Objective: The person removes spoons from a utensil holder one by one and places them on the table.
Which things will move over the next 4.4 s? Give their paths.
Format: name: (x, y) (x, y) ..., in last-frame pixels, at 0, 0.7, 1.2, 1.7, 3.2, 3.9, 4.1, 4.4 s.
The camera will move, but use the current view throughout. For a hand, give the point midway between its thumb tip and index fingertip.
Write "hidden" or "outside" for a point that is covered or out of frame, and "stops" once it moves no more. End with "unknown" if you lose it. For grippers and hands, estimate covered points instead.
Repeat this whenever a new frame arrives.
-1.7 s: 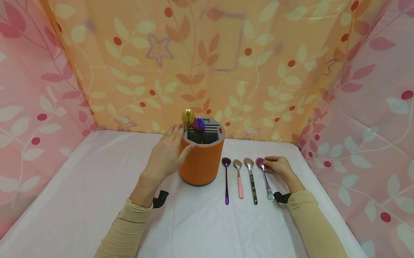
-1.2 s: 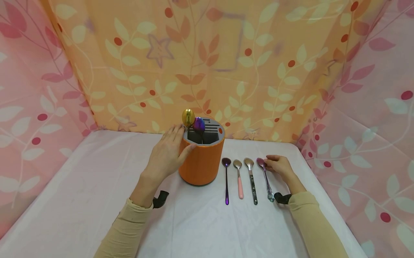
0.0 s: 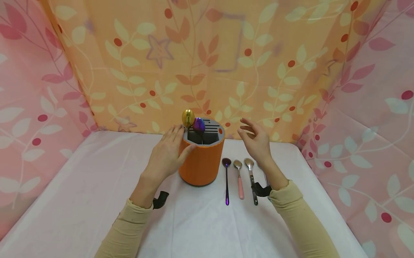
iridescent spoon with blue handle: (201, 137) (201, 137) (201, 137) (201, 131) (215, 126) (229, 118) (235, 116) (246, 114)
right hand: (240, 124) (208, 123) (198, 124) (199, 124) (227, 108) (252, 101) (259, 100) (273, 98)

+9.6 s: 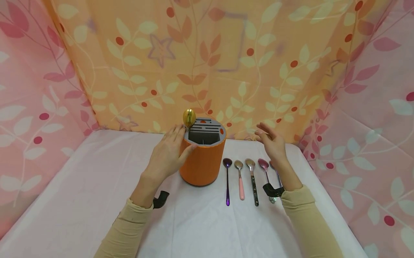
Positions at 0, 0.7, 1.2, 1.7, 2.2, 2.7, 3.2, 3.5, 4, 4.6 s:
gold spoon: (190, 127) (190, 127) (190, 127) (190, 127) (189, 128) (193, 128) (200, 128) (206, 126) (218, 121) (233, 117)
right hand: (259, 126) (225, 121) (203, 119) (193, 115) (190, 115) (195, 114) (204, 111) (214, 108) (236, 101) (261, 99)

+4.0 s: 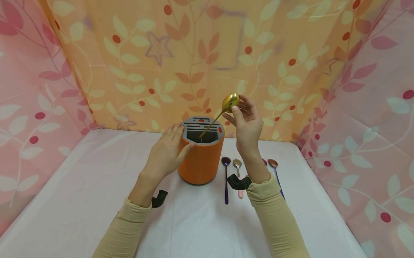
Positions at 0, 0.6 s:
gold spoon: (216, 120) (231, 116)
right hand: (234, 100) (259, 98)

